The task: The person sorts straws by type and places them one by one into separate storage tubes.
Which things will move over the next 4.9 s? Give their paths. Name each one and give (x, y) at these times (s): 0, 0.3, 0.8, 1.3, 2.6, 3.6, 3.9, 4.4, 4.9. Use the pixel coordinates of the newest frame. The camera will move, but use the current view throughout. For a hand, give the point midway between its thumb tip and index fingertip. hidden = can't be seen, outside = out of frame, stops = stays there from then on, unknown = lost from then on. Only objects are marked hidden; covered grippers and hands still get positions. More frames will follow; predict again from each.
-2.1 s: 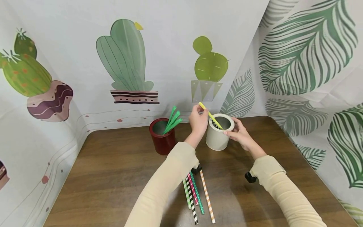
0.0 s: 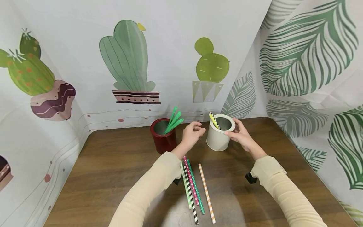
light green and white striped straw: (185, 184) (185, 184) (185, 184) (185, 185) (174, 185) (188, 173) (197, 164) (206, 139) (203, 115)
left hand: (204, 128) (198, 135) (189, 148) (184, 159) (177, 162) (190, 148) (196, 138) (200, 115) (192, 96)

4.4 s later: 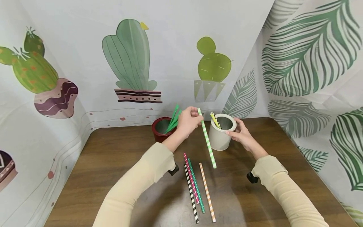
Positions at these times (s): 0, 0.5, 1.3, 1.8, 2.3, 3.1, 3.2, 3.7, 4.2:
light green and white striped straw: (207, 138) (205, 115) (210, 115) (213, 120) (214, 121) stops
left hand: (202, 114) (194, 96) (200, 104) (205, 111) (210, 116) (211, 123) (210, 124) (203, 131) (196, 139)

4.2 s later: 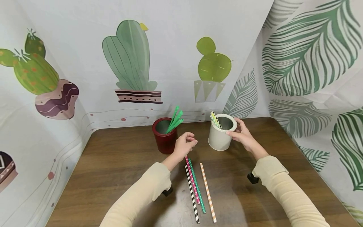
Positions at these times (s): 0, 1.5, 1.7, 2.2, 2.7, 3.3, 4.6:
black and white striped straw: (192, 194) (191, 194) (191, 194) (188, 191) (178, 187) (180, 177) (212, 143)
left hand: (197, 139) (187, 167) (187, 168) (185, 166) (180, 164) (183, 153) (203, 120)

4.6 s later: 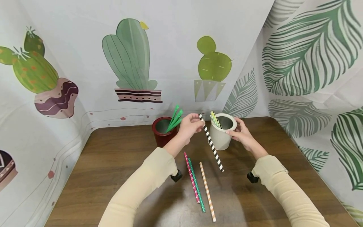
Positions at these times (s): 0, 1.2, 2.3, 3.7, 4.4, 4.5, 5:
black and white striped straw: (212, 143) (210, 112) (214, 121) stops
left hand: (203, 119) (199, 101) (208, 115) (206, 123) (196, 137) (194, 139) (188, 147)

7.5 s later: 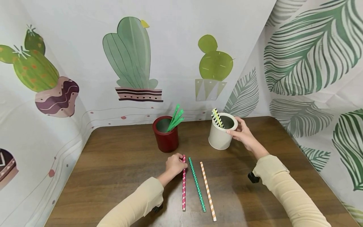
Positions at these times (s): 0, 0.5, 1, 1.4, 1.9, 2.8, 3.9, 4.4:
pink patterned straw: (184, 182) (191, 171) (203, 153) (208, 135) (206, 115) (211, 114) (216, 120) (217, 119)
left hand: (185, 162) (191, 151) (200, 132) (203, 115) (197, 98) (202, 104) (213, 113) (217, 117)

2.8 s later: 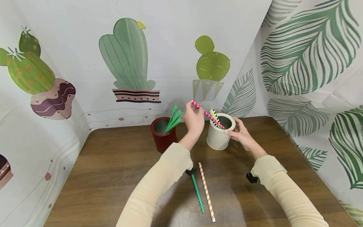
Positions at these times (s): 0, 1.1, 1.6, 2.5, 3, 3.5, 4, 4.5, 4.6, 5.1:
pink patterned straw: (208, 115) (214, 121) stops
teal dotted straw: (197, 191) (197, 191) (197, 191) (197, 191) (197, 191) (197, 191) (195, 185) (194, 184) (193, 184) (189, 179)
left hand: (199, 104) (210, 113) (215, 117) (206, 121) (199, 141) (193, 156) (192, 164) (192, 164) (192, 163) (192, 159)

